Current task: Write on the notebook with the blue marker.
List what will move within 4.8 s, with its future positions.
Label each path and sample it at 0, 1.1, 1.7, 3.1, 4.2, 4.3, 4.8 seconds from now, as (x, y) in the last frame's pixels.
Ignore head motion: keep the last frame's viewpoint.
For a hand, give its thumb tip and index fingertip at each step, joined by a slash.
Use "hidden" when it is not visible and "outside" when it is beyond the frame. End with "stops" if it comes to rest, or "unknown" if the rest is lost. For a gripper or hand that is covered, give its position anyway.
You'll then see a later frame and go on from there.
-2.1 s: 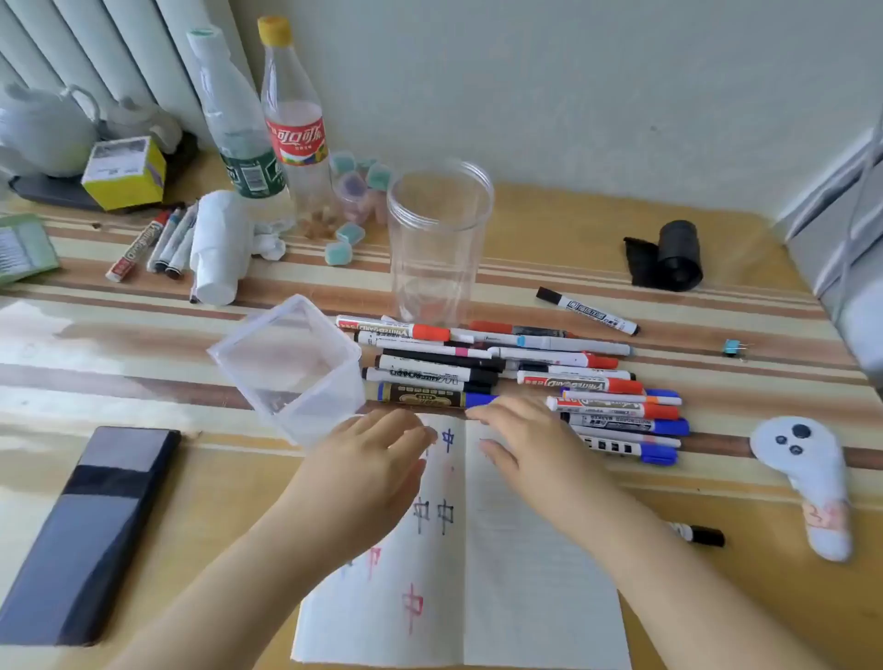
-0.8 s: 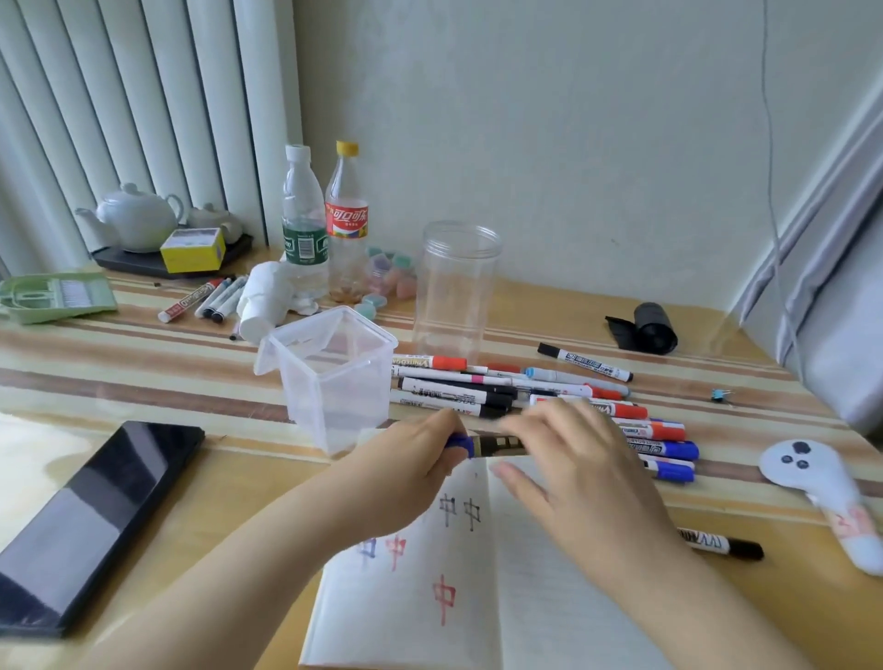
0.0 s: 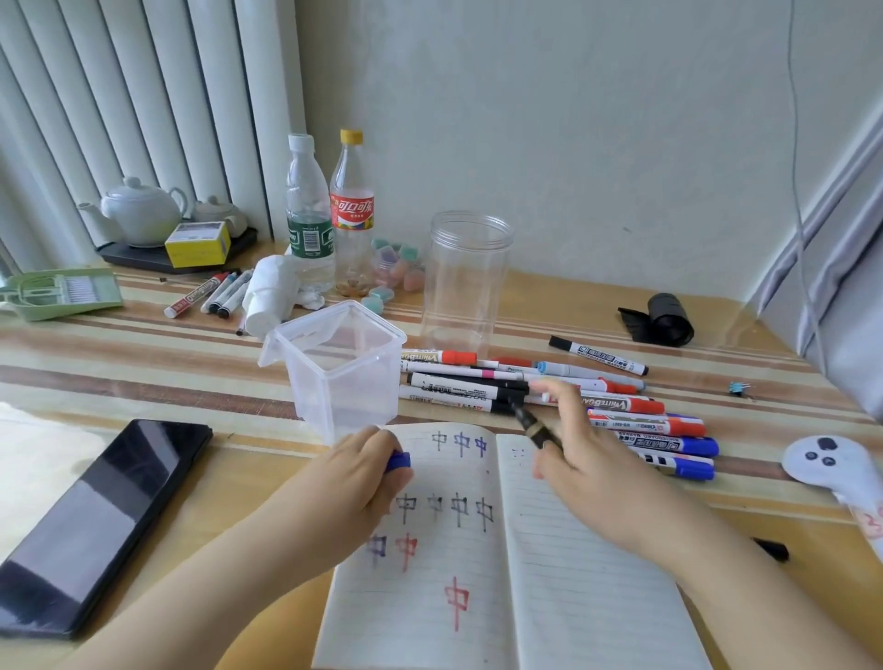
black and gold marker with blue cap: (541, 435) (465, 421) (450, 423) (454, 424) (492, 393) (497, 387) (505, 425)
left hand: (424, 457)/(400, 466) (420, 508)/(392, 523) (406, 506)/(385, 515) (399, 505)/(375, 517) (391, 451)/(389, 447) (396, 445)/(396, 444) (434, 463)/(437, 460)
right hand: (532, 435)/(521, 382) (409, 417)/(418, 430) (401, 418)/(424, 438) (412, 424)/(431, 441) (453, 379)/(470, 412) (455, 379)/(474, 410) (469, 409)/(485, 437)

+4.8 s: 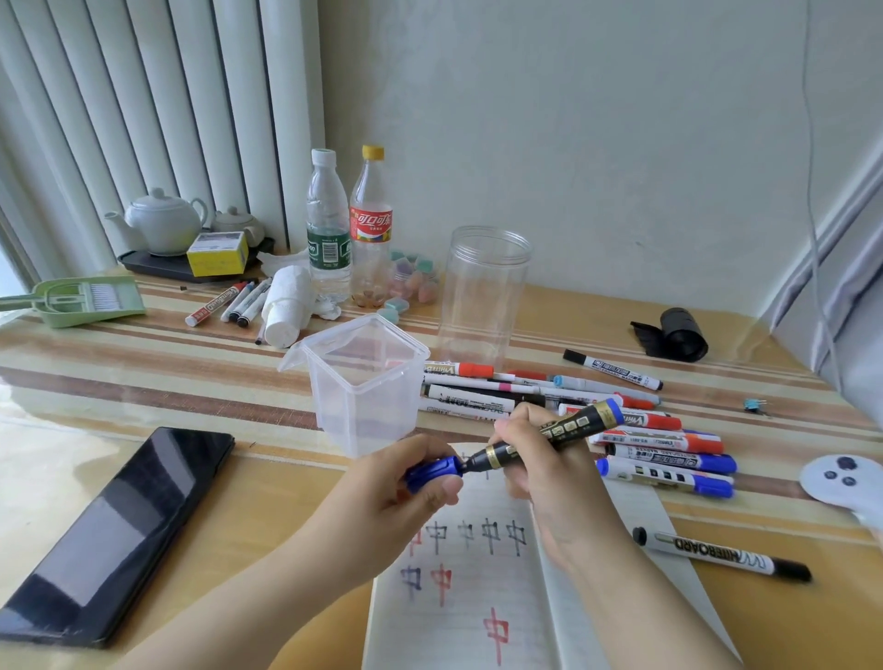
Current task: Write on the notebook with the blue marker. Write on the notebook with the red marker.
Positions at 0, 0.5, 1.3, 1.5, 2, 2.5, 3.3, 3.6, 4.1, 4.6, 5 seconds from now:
black and gold marker with blue cap: (531, 441) (527, 467) (498, 367) (560, 224) (481, 284) (475, 320) stops
red and white whiteboard marker: (450, 367) (450, 367) (450, 367) (450, 367) (450, 367) (444, 367) (491, 363) (519, 448) (475, 517) (525, 451) (505, 440)
left hand: (459, 478)/(462, 474) (487, 484)/(475, 507) (498, 379)/(481, 358) (494, 361)/(497, 347) (489, 405)/(484, 416) (463, 428)/(457, 442) (483, 413)/(484, 415) (484, 439)/(494, 439) (477, 515)/(455, 526) (484, 538)/(464, 531) (453, 528)/(428, 529)
right hand: (494, 424)/(509, 452) (486, 456)/(518, 481) (490, 384)/(490, 372) (558, 208)/(588, 156) (507, 228)/(494, 221) (475, 356)/(465, 355) (493, 387)/(491, 399) (494, 463)/(494, 487) (484, 536)/(465, 498) (508, 414)/(481, 409) (459, 398)/(448, 436)

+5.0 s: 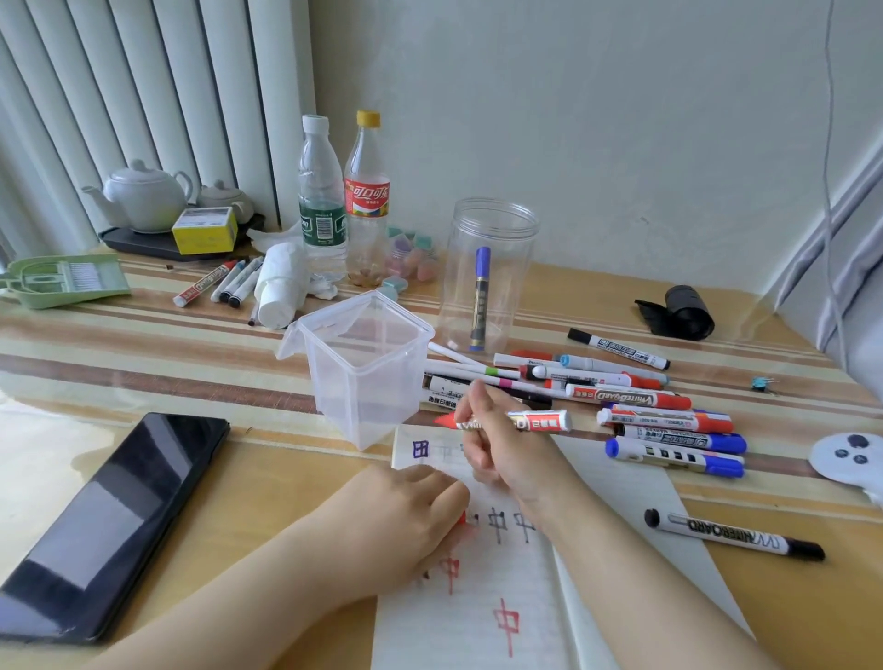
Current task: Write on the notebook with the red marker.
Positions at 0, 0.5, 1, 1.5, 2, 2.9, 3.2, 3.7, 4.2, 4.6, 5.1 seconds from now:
red and white whiteboard marker: (513, 421) (506, 435) (511, 436) (516, 437) (512, 437) (562, 411) (572, 417) (567, 437) (499, 428) (515, 389) (540, 158)
left hand: (463, 513)/(436, 514) (456, 498)/(439, 505) (454, 502)/(436, 509) (456, 490)/(439, 505) (456, 494)/(439, 502) (442, 459)/(438, 454) (464, 454)/(454, 462) (511, 473)/(498, 484) (488, 437)/(447, 474) (530, 434)/(492, 418) (505, 408)/(495, 415)
right hand: (467, 379)/(455, 419) (456, 419)/(476, 441) (461, 417)/(482, 442) (470, 429)/(488, 449) (461, 419)/(477, 444) (499, 398)/(526, 423) (507, 413)/(534, 436) (505, 435)/(547, 459) (496, 418)/(489, 468) (507, 405)/(508, 383) (561, 125)/(567, 102)

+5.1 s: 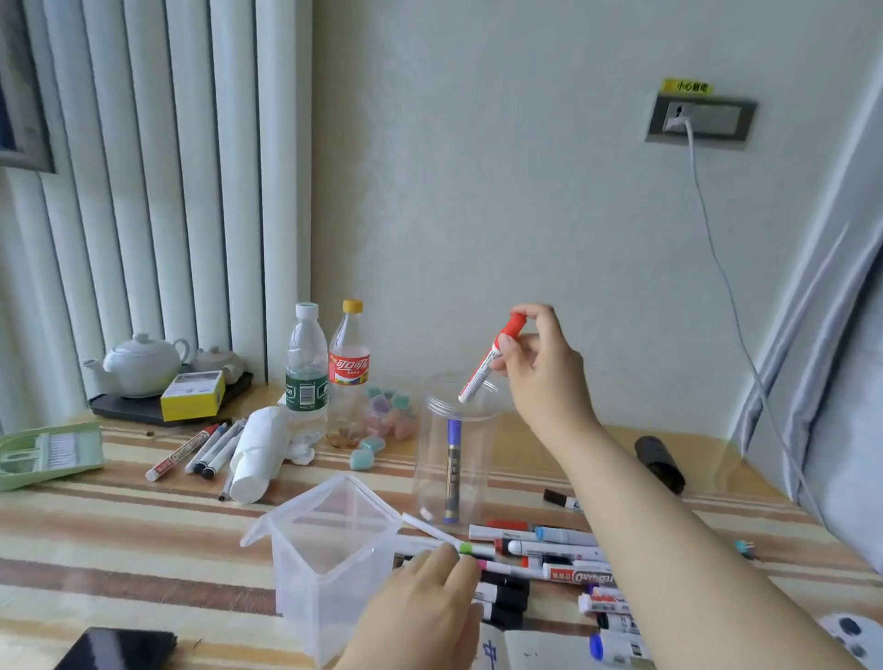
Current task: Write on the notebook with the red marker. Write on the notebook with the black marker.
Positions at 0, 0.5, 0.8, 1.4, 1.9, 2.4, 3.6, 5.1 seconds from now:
red and white whiteboard marker: (491, 358) (460, 471) stops
white marker with black cap and small print: (497, 594) (497, 594) (471, 589) (504, 589) outside outside (491, 631) (495, 643)
left hand: (471, 615)/(462, 622) (458, 606)/(456, 606) (446, 621)/(437, 624) (491, 629)/(476, 618) outside outside outside outside
right hand: (505, 336)/(507, 322) (486, 397)/(478, 394) (474, 573)/(473, 567) (488, 602)/(486, 593) outside/(468, 661) outside (437, 606)/(451, 644) (445, 623)/(473, 653)

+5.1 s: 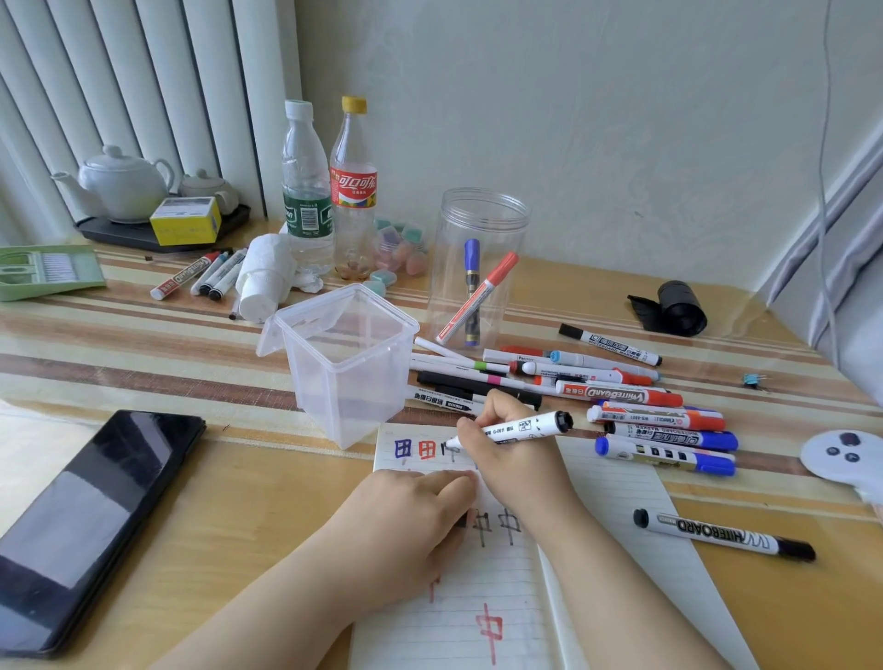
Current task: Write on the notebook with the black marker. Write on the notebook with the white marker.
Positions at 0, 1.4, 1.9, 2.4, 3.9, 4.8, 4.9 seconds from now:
white marker with black cap and small print: (513, 430) (523, 429) (553, 437) (527, 440) (505, 181) (465, 287) (465, 287)
white whiteboard marker with black cap and bold lettering: (453, 402) (453, 402) (453, 402) (453, 402) (453, 402) (499, 399) (473, 399)
left hand: (453, 516)/(443, 513) (468, 506)/(451, 508) (461, 474)/(456, 464) (462, 465)/(453, 464) (509, 263)/(514, 239) (473, 433)/(475, 429) (467, 445)/(469, 440)
right hand: (461, 420)/(488, 442) (477, 429)/(502, 444) (488, 420)/(524, 451) (461, 438)/(492, 463) (539, 146)/(533, 117) (482, 402)/(481, 392) (478, 405)/(478, 390)

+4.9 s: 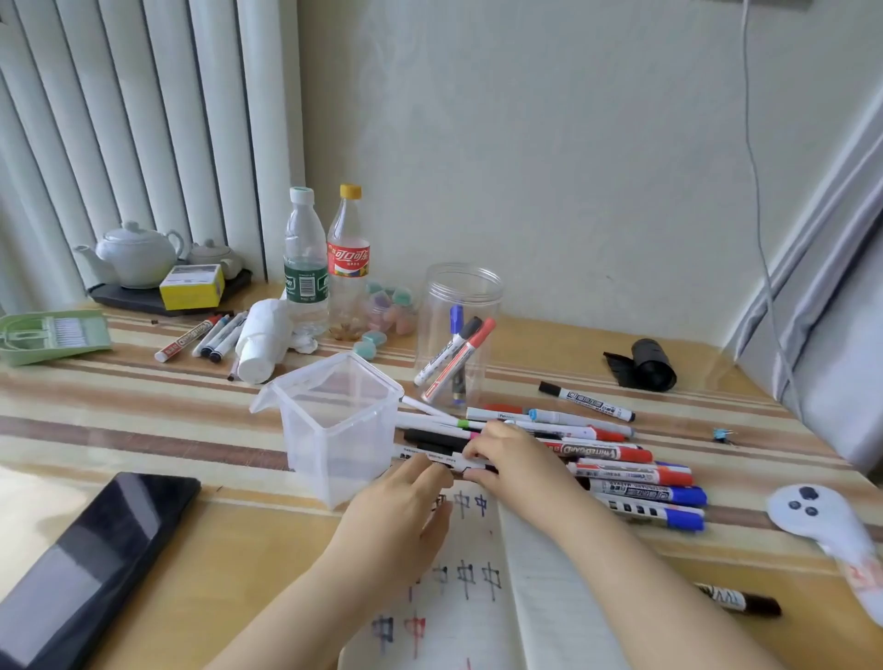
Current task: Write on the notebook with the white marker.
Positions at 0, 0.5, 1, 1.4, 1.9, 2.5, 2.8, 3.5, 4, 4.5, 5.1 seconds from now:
white whiteboard marker with black cap and bold lettering: (448, 461) (495, 414) (476, 488) (532, 532) (522, 494) (540, 481) (524, 480) (513, 490) (517, 492) (531, 492) (522, 495)
left hand: (446, 504)/(449, 499) (452, 491)/(450, 480) (444, 470)/(442, 478) (457, 505)/(455, 517) (447, 496)/(436, 509) (484, 590)/(472, 575) (471, 592)/(461, 569) (473, 578)/(463, 566) (466, 581)/(466, 562) (477, 586)/(472, 567) (476, 586)/(472, 566)
right hand: (460, 463)/(460, 448) (500, 435)/(495, 436) (464, 490)/(479, 472) (449, 517)/(449, 481) (516, 488)/(510, 425) (480, 443)/(476, 455) (471, 462)/(484, 491) (468, 476)/(489, 500) (473, 477)/(497, 501) (489, 484)/(513, 505) (478, 482)/(501, 503)

